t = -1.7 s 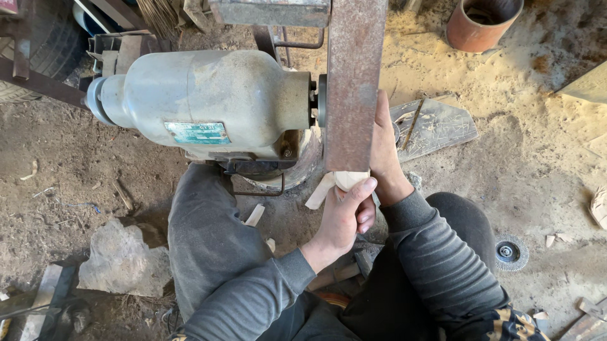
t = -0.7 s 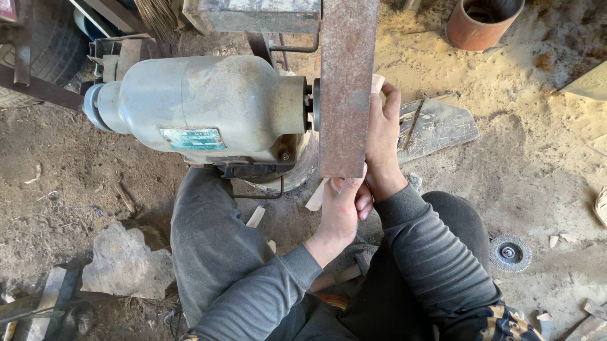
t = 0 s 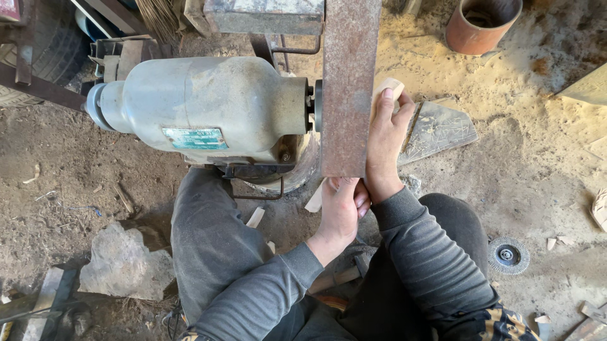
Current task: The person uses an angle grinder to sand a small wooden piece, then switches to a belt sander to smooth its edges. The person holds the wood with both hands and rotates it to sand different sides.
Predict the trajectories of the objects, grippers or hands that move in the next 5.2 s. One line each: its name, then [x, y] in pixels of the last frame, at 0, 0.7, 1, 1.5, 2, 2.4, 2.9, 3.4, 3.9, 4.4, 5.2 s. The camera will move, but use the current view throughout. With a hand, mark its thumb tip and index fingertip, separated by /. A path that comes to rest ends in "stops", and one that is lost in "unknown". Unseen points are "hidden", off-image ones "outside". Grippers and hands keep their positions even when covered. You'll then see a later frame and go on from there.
curved wooden handle piece: [379, 99] [349, 177] [349, 176] [347, 176] [384, 84] [391, 98] [349, 172] [354, 177] [363, 213] [394, 227] [401, 216]
left hand: [354, 167]/[353, 190] [367, 172]/[362, 200] [367, 174]/[364, 200] [362, 169]/[358, 200] [356, 167]/[354, 189] [354, 166]/[355, 185] [363, 172]/[361, 190] [374, 191]/[371, 209] [407, 262]/[401, 268] [407, 290]/[384, 238] [396, 266]/[368, 221]
right hand: [391, 95]/[397, 91] [347, 109]/[359, 101] [342, 124]/[348, 100] [364, 98]/[353, 101] [381, 94]/[370, 107] [402, 93]/[381, 106] [351, 112]/[350, 103] [343, 141]/[345, 126] [366, 169]/[345, 185] [432, 192]/[374, 181] [443, 181]/[407, 146]

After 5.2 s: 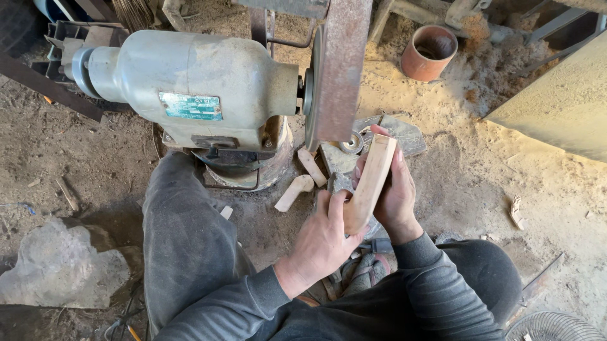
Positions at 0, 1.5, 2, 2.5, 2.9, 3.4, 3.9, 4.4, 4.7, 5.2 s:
curved wooden handle piece: [371, 184] [327, 175] [318, 164] [319, 162] [321, 164] [318, 166] [320, 162] [319, 168] [317, 170] [318, 173]
left hand: [367, 231]/[343, 193] [352, 203]/[348, 188] [339, 183]/[334, 176] [332, 172]/[330, 171] [332, 167]/[333, 169] [330, 160]/[333, 168] [330, 165]/[333, 171] [333, 187]/[335, 188] [332, 201]/[334, 204] [335, 204]/[336, 211]
right hand: [403, 147]/[373, 124] [330, 141]/[327, 123] [312, 122]/[322, 99] [323, 102]/[319, 99] [321, 100]/[320, 93] [324, 97]/[320, 93] [324, 99]/[322, 86] [317, 115]/[323, 111] [317, 122]/[319, 117] [318, 126]/[321, 120]

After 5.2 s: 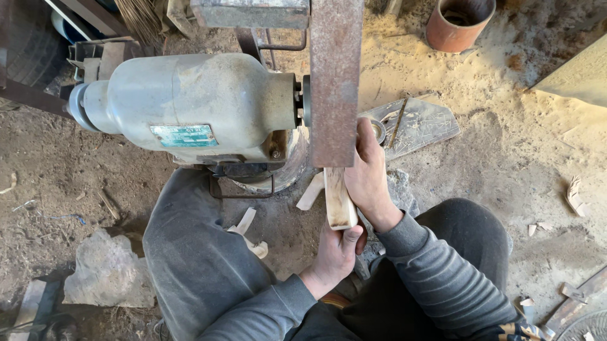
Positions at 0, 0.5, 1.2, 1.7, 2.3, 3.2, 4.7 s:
curved wooden handle piece: [339, 192] [339, 186] [341, 180] [340, 182] [393, 170] [388, 206] [348, 191]
left hand: [358, 229]/[359, 229] [357, 211]/[358, 210] [356, 184]/[359, 189] [355, 176]/[356, 190] [388, 220]/[378, 200] [369, 213]/[364, 191] [368, 212]/[372, 201]
right hand: [338, 140]/[342, 132] [333, 132]/[340, 108] [332, 116]/[340, 95] [342, 104]/[339, 95] [392, 118]/[380, 111] [405, 183]/[377, 193] [357, 164]/[355, 147]

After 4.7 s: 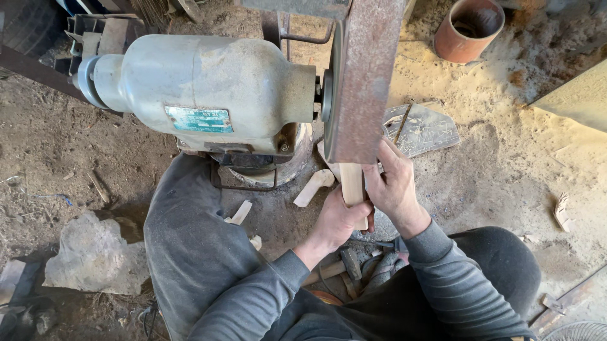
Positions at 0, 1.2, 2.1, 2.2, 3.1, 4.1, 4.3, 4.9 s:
curved wooden handle piece: [352, 183] [340, 184] [403, 229] [407, 245] [390, 185] [337, 176] stops
left hand: [370, 205]/[374, 195] [354, 205]/[353, 208] [376, 258]/[370, 220] [376, 265]/[378, 228] [376, 217]/[366, 202] [362, 180]/[346, 158] [360, 178]/[349, 157] [359, 172]/[352, 155]
right hand: [364, 155]/[362, 138] [361, 147]/[362, 134] [457, 202]/[411, 196] [444, 217]/[413, 217] [420, 174]/[403, 157] [368, 107]/[363, 92] [366, 104]/[363, 86] [376, 102]/[363, 93]

